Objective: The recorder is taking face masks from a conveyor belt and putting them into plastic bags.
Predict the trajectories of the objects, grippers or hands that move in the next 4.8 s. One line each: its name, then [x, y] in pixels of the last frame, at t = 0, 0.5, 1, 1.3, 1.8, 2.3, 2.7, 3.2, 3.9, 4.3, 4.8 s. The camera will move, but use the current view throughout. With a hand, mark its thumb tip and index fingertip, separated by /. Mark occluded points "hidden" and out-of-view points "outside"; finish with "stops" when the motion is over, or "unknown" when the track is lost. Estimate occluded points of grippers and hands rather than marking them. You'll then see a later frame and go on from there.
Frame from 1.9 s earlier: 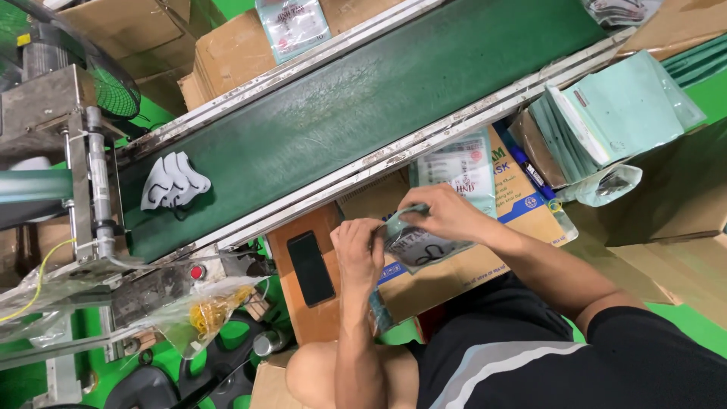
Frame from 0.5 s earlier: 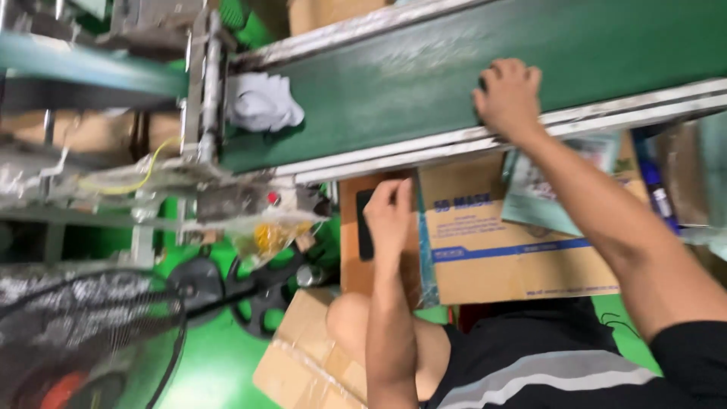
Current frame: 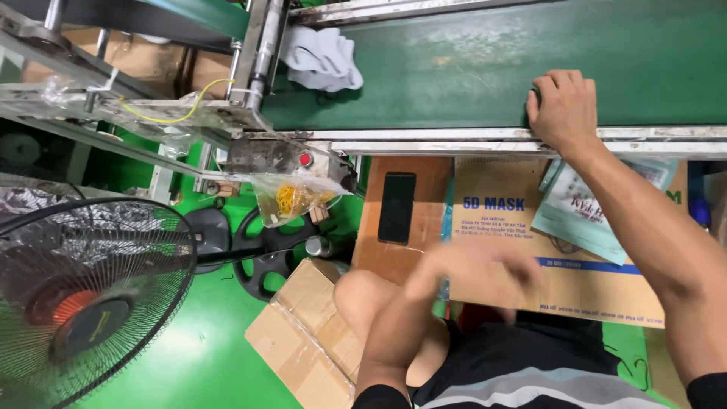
stack of grey face masks: [321, 59] [321, 59] [321, 59] [384, 59] [500, 191] [486, 223] [482, 211] [484, 216] [531, 254] [545, 257] [538, 231]
teal and clear plastic bag: [596, 210] [596, 210] [596, 210] [596, 210] [596, 210] [596, 210] [596, 210] [596, 210] [603, 222] [564, 202] [564, 162]
left hand: [504, 311]/[540, 295] outside [446, 110]/[443, 58] [407, 81]/[400, 46] [493, 203]/[506, 164] [490, 241]/[467, 195] [473, 232]/[457, 198] [474, 224]/[459, 203] [506, 240]/[491, 207] [521, 232]/[514, 223] [512, 221]/[504, 200]
right hand: [530, 95]/[535, 89] [530, 94]/[533, 88] [526, 99]/[533, 91] [527, 98]/[531, 90] [498, 204]/[501, 166] [479, 243]/[506, 182] [482, 228]/[490, 190] [483, 237]/[501, 189] [574, 255]/[579, 255] [590, 209]/[598, 215] [550, 222]/[555, 190]

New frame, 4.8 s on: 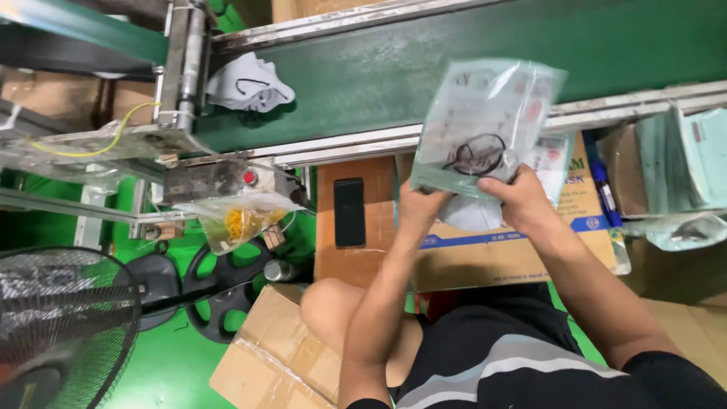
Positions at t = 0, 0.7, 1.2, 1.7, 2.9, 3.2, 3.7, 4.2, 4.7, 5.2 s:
stack of grey face masks: [475, 180] [476, 172] [462, 219] [462, 225] [460, 225] [460, 219] [466, 220] [477, 224] hidden hidden
teal and clear plastic bag: [486, 125] [477, 172] [463, 209] [465, 217] [463, 215] [463, 212] [468, 213] [474, 216] hidden hidden
left hand: [455, 186]/[445, 170] [426, 170]/[429, 169] [445, 201]/[435, 172] [454, 209]/[453, 199] [453, 204]/[451, 195] [449, 201]/[449, 193] [446, 202]/[448, 194] [432, 194]/[425, 192] [451, 301]/[482, 259] [483, 390]/[534, 397]
right hand: [486, 180]/[485, 154] [438, 237]/[433, 232] [477, 193]/[476, 189] [470, 201]/[470, 193] [474, 195]/[474, 189] [478, 191]/[477, 184] [487, 188]/[488, 181] [496, 184]/[499, 179] [519, 86]/[524, 75] [470, 101]/[477, 88]

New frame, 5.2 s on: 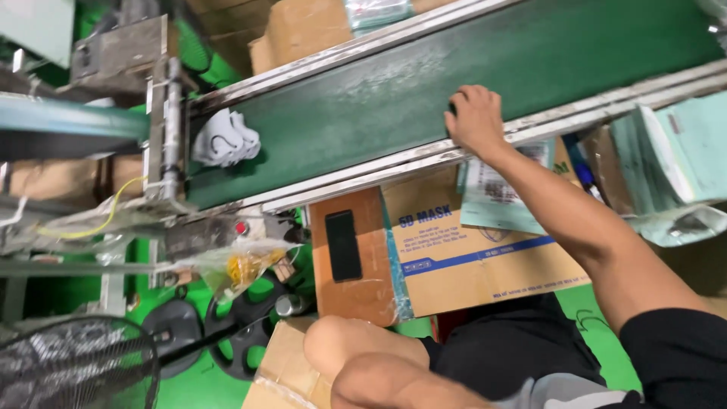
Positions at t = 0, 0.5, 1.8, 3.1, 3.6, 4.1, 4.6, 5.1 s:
stack of grey face masks: [226, 139] [226, 139] [392, 166] [406, 211] [442, 226] [457, 231] [471, 238] [471, 246]
teal and clear plastic bag: [505, 187] [505, 187] [505, 187] [505, 187] [505, 187] [507, 197] [501, 189] [476, 201]
left hand: outside outside [410, 187]/[420, 180] [397, 227]/[388, 209] [427, 241]/[419, 214] [443, 242]/[436, 217] [453, 248]/[455, 226] [459, 251]/[453, 242]
right hand: [447, 115]/[452, 101] [450, 109]/[453, 98] [425, 187]/[414, 156] [509, 234]/[505, 222] [517, 228]/[506, 213] [513, 242]/[507, 231] [500, 235]/[501, 233] [481, 241]/[481, 235]

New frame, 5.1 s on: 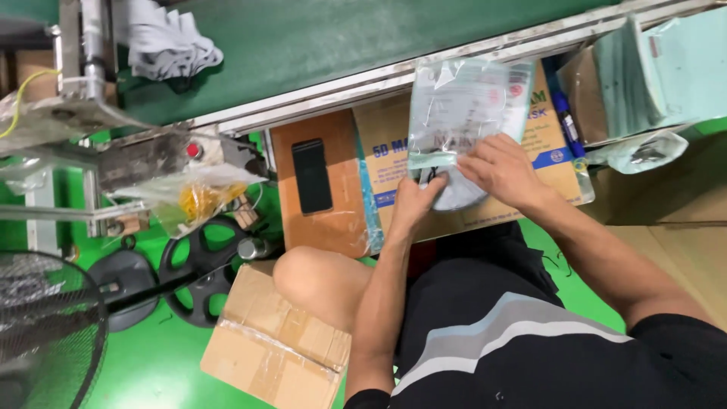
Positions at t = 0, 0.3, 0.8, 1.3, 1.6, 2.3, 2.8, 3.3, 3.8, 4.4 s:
stack of grey face masks: [457, 173] [443, 154] [439, 97] [425, 90] [450, 105] [454, 178] [489, 197] [518, 172] [434, 162] [453, 145]
teal and clear plastic bag: [466, 117] [428, 121] [442, 49] [422, 56] [418, 88] [462, 205] [562, 264] [596, 201] [435, 176] [471, 123]
left hand: [444, 180]/[438, 173] [437, 182]/[428, 168] [421, 129]/[408, 115] [380, 128]/[392, 118] [405, 132]/[406, 125] [441, 182]/[420, 144] [479, 184]/[477, 176] [511, 155]/[510, 149] [412, 150]/[410, 142] [425, 138]/[427, 124]
right hand: [467, 166]/[467, 160] [468, 151]/[480, 127] [436, 117]/[438, 96] [424, 127]/[429, 108] [421, 164]/[418, 153] [457, 154]/[456, 143] [493, 164]/[494, 159] [531, 145]/[533, 137] [447, 134]/[447, 128] [462, 125]/[455, 110]

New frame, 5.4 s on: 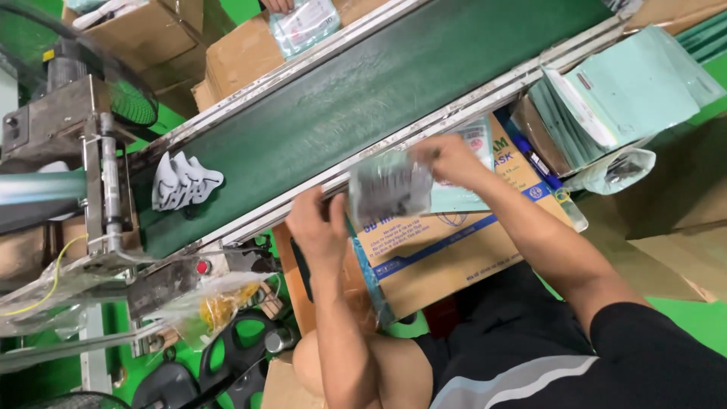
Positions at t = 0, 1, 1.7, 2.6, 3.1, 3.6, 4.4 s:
stack of grey face masks: [185, 182] [185, 182] [233, 148] [421, 199] [410, 216] [389, 215] [389, 216]
single grey face mask: hidden [146, 174] [146, 174] [146, 174] [218, 142] [304, 248] hidden
left hand: [344, 197]/[325, 192] outside/[508, 400] [269, 158]/[236, 128] [310, 149]/[289, 125] [266, 146]/[263, 143] [393, 238]/[339, 212] [400, 239]/[371, 218]
right hand: [418, 159]/[410, 155] [361, 117]/[370, 102] [364, 123]/[372, 105] [424, 205]/[419, 187] [424, 213]/[414, 199] [409, 227]/[399, 191] [395, 242]/[390, 193]

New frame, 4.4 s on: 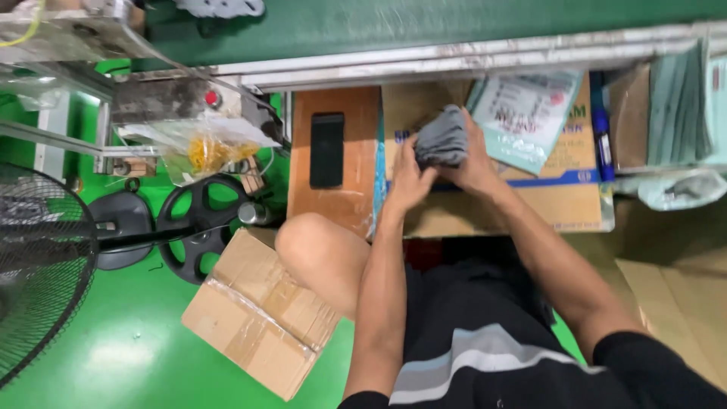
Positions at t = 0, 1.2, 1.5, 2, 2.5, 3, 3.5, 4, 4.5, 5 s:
stack of grey face masks: [442, 137] [485, 171] [480, 168] [488, 139] [484, 127] [501, 209] [483, 216] [486, 212] [490, 210] [509, 193]
teal and clear plastic bag: [525, 116] [505, 109] [493, 115] [535, 81] [476, 121] [498, 194] [485, 205] [488, 201] [492, 199] [505, 181]
left hand: [437, 169]/[416, 134] [463, 170]/[462, 163] [463, 169]/[457, 165] [452, 162]/[448, 150] [434, 146]/[438, 141] [479, 189]/[472, 157] [468, 188]/[465, 173] [470, 183]/[468, 175] [460, 182]/[461, 174] [460, 168]/[441, 176]
right hand: [433, 168]/[456, 112] [515, 122]/[517, 113] [477, 171]/[481, 158] [495, 138]/[502, 109] [436, 196]/[429, 188] [507, 164]/[510, 155] [484, 182]/[486, 172] [485, 179]/[486, 171] [491, 176]/[493, 166] [516, 139]/[515, 131]

